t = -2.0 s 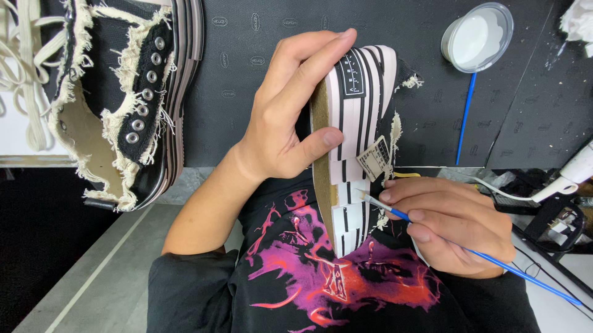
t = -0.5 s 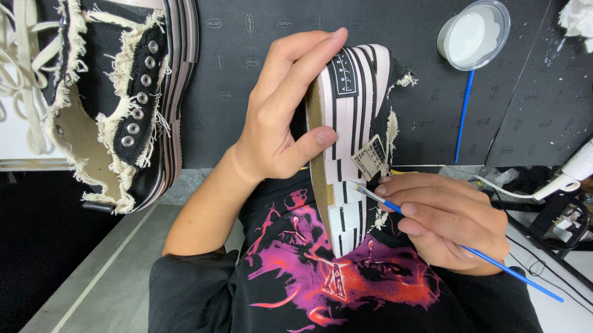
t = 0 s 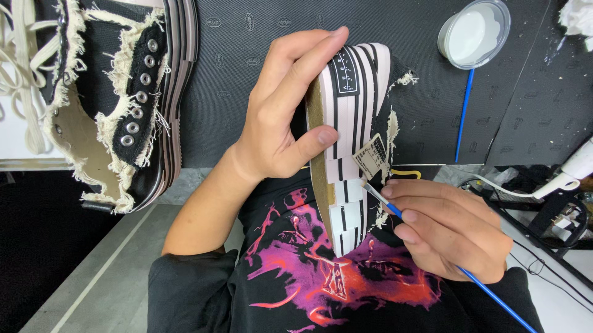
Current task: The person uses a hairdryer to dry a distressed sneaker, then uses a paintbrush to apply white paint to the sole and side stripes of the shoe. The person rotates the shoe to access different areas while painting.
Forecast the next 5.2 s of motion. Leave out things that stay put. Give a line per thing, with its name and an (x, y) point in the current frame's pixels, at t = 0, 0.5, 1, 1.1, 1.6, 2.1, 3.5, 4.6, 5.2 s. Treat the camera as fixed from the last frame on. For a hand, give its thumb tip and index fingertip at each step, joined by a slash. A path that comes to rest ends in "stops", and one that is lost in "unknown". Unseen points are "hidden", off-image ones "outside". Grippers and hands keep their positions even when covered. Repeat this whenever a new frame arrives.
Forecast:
blue flat-tipped paintbrush: (448, 259) (459, 256) (461, 241) (461, 241) (455, 252) (473, 246) (466, 255) (581, 42) (538, 131)
left hand: (337, 136)/(330, 41) (336, 136)/(332, 37) (335, 138)/(331, 43) (336, 139)/(331, 43) (337, 138)/(333, 40) (336, 138)/(333, 37) (332, 126)/(325, 37) (332, 102)/(323, 22) (327, 104)/(319, 28)
right hand: (392, 220)/(411, 208) (416, 224)/(422, 210) (404, 222)/(409, 201) (401, 219)/(407, 200) (389, 222)/(402, 204) (411, 208)/(419, 199) (412, 223)/(421, 211) (528, 25)/(521, 43) (537, 122)/(523, 127)

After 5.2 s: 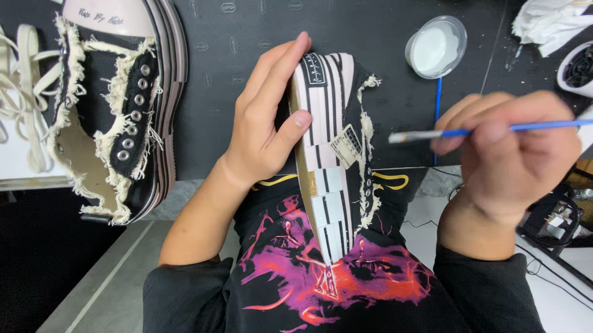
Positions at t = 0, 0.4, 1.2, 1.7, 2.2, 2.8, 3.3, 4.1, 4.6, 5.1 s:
blue flat-tipped paintbrush: (496, 130) (451, 143) (442, 138) (443, 138) (446, 148) (450, 149) (447, 142) (453, 172) (437, 136) (416, 114)
right hand: (493, 121)/(484, 127) (399, 158)/(395, 162) (398, 151)/(396, 155) (389, 156)/(389, 160) (400, 157)/(398, 160) (409, 156)/(402, 157) (401, 151)/(396, 155) (415, 177)/(410, 168) (392, 145)/(391, 157) (366, 139)/(370, 148)

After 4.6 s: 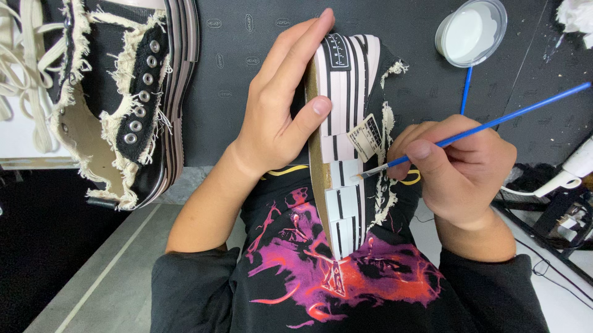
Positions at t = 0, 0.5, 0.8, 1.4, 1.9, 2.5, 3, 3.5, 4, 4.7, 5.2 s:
blue flat-tipped paintbrush: (469, 131) (447, 106) (437, 106) (466, 112) (478, 141) (484, 159) (430, 249) (432, 270) (434, 266) (417, 252) (441, 255)
right hand: (418, 138)/(414, 151) (389, 131)/(392, 141) (381, 135)/(383, 143) (389, 128)/(392, 134) (414, 140)/(419, 148) (431, 149)/(434, 152) (375, 226)/(401, 199) (372, 245)/(397, 214) (377, 239)/(401, 212) (360, 218)/(383, 197) (375, 229)/(397, 203)

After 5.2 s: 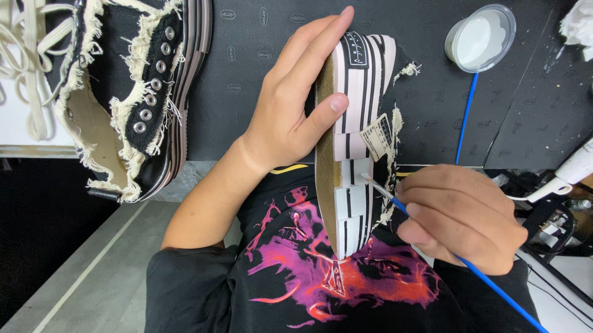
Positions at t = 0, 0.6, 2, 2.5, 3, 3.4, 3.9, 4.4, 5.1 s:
blue flat-tipped paintbrush: (454, 253) (421, 253) (465, 250) (466, 246) (475, 247) (462, 257) (451, 246) (502, 210) (511, 192)
right hand: (387, 227)/(410, 201) (369, 228)/(391, 203) (395, 223)/(415, 199) (397, 212)/(416, 194) (401, 210)/(421, 192) (395, 226)/(413, 202) (386, 214)/(409, 191) (472, 206)/(458, 180) (489, 190)/(478, 172)

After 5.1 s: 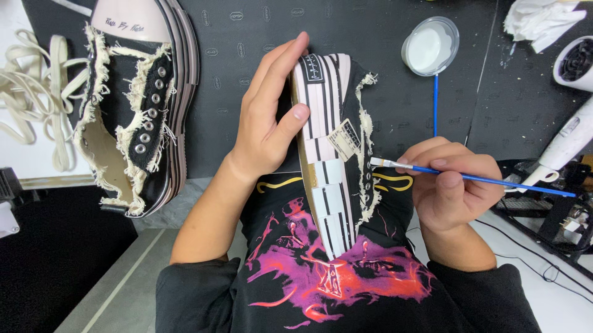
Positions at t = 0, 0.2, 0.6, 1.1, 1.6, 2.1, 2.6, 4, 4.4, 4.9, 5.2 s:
black frayed sneaker with partly white-painted striped sole: (333, 150) (335, 154) (343, 151) (339, 153) (325, 164) (328, 162) (328, 158) (328, 142) (322, 152) (324, 153) (323, 143)
blue flat-tipped paintbrush: (471, 178) (477, 175) (521, 153) (513, 110) (529, 68) (537, 58) (506, 54) (496, 72) stops
blue fine-tipped paintbrush: (435, 102) (435, 102) (435, 102) (435, 102) (435, 102) (435, 102) (435, 102) (494, 117) (521, 66) (527, 58) (537, 59)
left hand: (304, 109)/(297, 48) (304, 112)/(301, 49) (305, 155)/(312, 39) (306, 159)/(296, 41) (291, 166)/(262, 61) (296, 163)/(264, 79) (298, 161)/(263, 79) (297, 150)/(248, 86) (285, 158)/(229, 84) (288, 164)/(237, 98) (290, 168)/(225, 110)
right hand: (449, 178)/(442, 164) (456, 175)/(446, 162) (515, 142)/(497, 132) (499, 88)/(517, 74) (515, 80)/(546, 34) (528, 69)/(565, 17) (516, 65)/(515, 20) (495, 124)/(497, 114) (512, 47)/(500, 45) (521, 41)/(509, 40) (537, 41)/(522, 37)

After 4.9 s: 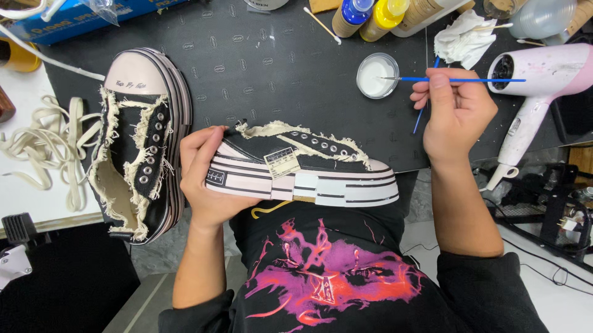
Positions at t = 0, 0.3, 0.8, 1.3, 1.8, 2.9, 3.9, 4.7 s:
black frayed sneaker with partly white-painted striped sole: (298, 170) (296, 161) (293, 165) (290, 162) (292, 165) (291, 167) (275, 161) (276, 161)
blue fine-tipped paintbrush: (452, 80) (460, 80) (464, 98) (479, 106) (465, 92) (459, 108) (360, 222) (354, 214)
left hand: (270, 183)/(221, 130) (271, 186)/(212, 140) (270, 192)/(207, 153) (276, 199)/(206, 176) (275, 196)/(207, 176) (266, 206)/(202, 180) (278, 225)/(211, 240) (273, 219)/(206, 234)
right hand: (438, 67)/(431, 67) (449, 66)/(441, 64) (457, 84)/(446, 83) (490, 101)/(471, 97) (463, 79)/(453, 76) (449, 84)/(448, 84) (350, 223)/(355, 214) (342, 208)/(351, 203)

